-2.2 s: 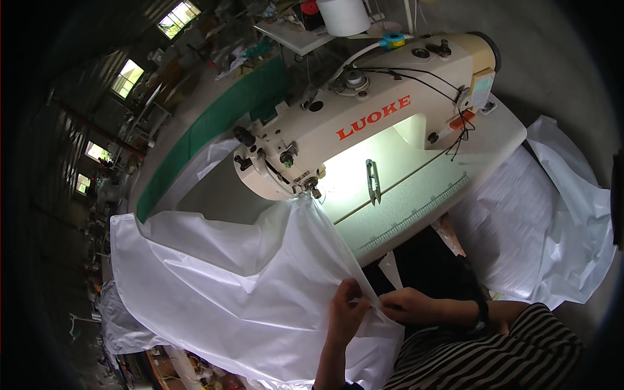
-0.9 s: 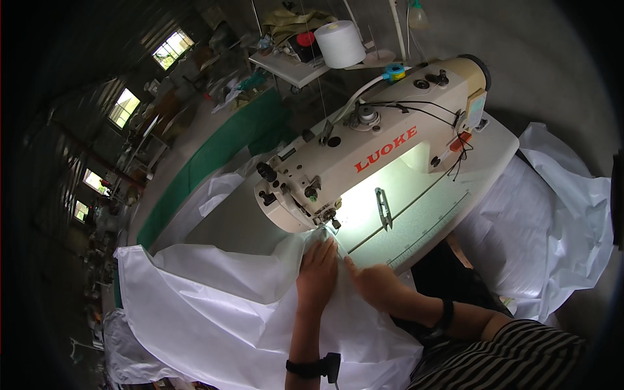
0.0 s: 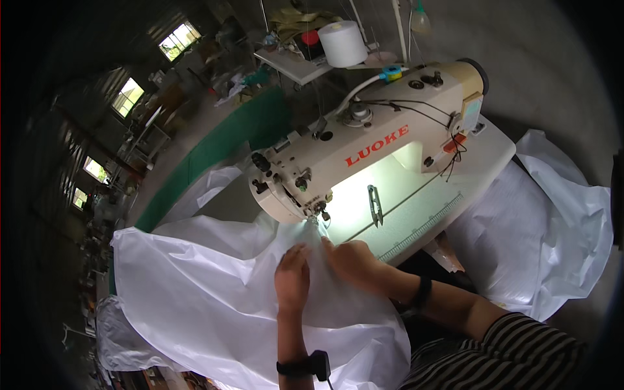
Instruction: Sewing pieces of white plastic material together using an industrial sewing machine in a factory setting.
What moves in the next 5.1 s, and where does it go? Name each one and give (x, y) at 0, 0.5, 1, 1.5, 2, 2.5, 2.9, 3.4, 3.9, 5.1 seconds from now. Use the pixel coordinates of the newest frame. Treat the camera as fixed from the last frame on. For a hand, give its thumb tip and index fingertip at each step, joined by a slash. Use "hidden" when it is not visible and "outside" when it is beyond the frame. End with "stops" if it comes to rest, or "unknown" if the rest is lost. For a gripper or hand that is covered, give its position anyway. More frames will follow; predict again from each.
white plastic sheet: (253, 302) (259, 302) (262, 305) (261, 307) (269, 312) (272, 319) (275, 328) (277, 328) (276, 330) (257, 323)
left hand: (303, 261)/(308, 250) (367, 356)/(354, 346) (393, 349)/(365, 335) (327, 375)/(330, 373) (336, 389)/(332, 389) (371, 387)/(366, 387) outside outside/(375, 386) outside (369, 383)/(365, 377)
right hand: (339, 259)/(330, 238) (391, 338)/(388, 330) (390, 318)/(388, 314) (374, 329)/(379, 328) (401, 367)/(399, 368) outside outside outside outside (382, 358)/(366, 352)

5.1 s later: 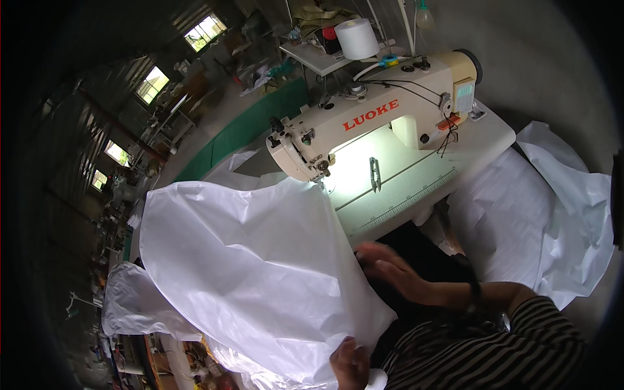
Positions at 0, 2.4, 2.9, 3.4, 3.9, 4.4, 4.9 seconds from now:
white plastic sheet: (258, 268) (279, 251) (276, 249) (274, 253) (278, 259) (278, 258) (272, 259)
left hand: (355, 345)/(352, 337) (327, 310)/(307, 296) (354, 292)/(324, 276) (347, 347)/(347, 340) (361, 343)/(357, 336) (362, 344)/(359, 340) (351, 346)/(348, 341)
right hand: (368, 314)/(354, 309) (429, 261)/(432, 257) (380, 303)/(384, 300) (384, 344)/(383, 339) (403, 354)/(407, 349) (386, 349)/(387, 344) (382, 321)/(396, 323)

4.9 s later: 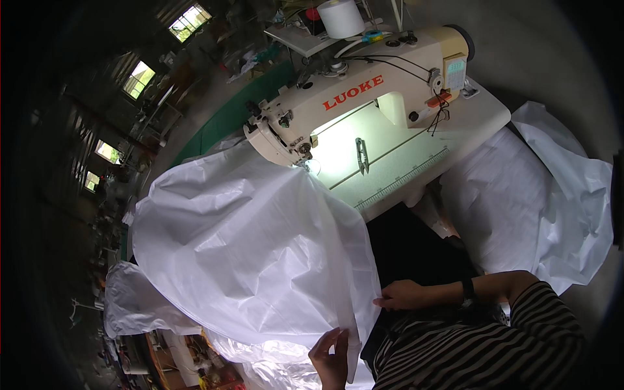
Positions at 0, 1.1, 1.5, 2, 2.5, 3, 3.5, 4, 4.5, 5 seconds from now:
white plastic sheet: (258, 249) (257, 256) (251, 248) (246, 236) (239, 232) (252, 233) stops
left hand: (343, 335)/(340, 331) (368, 330)/(368, 326) (371, 329)/(369, 324) (368, 318)/(371, 309) (334, 249)/(336, 246) (331, 265)/(327, 256) (318, 269)/(315, 263) (323, 277)/(319, 274) (330, 280)/(327, 277) (354, 286)/(349, 282)
right hand: (375, 309)/(390, 309) (391, 361)/(392, 348) (375, 308)/(363, 298) (346, 234)/(338, 216) (322, 205)/(324, 193) (356, 290)/(361, 283) (393, 254)/(381, 237) (372, 306)/(369, 296) (358, 262)/(360, 265) (361, 319)/(369, 308)

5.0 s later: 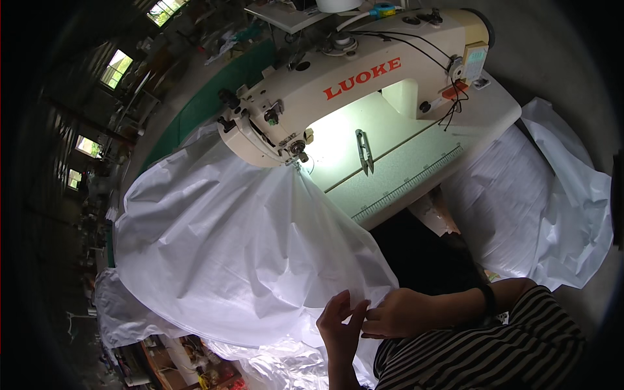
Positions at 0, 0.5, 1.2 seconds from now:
left hand: (358, 302)/(352, 298) (361, 299)/(359, 295) (382, 294)/(377, 297)
right hand: (369, 339)/(377, 327) (389, 331)/(392, 321) (337, 239)/(336, 215)

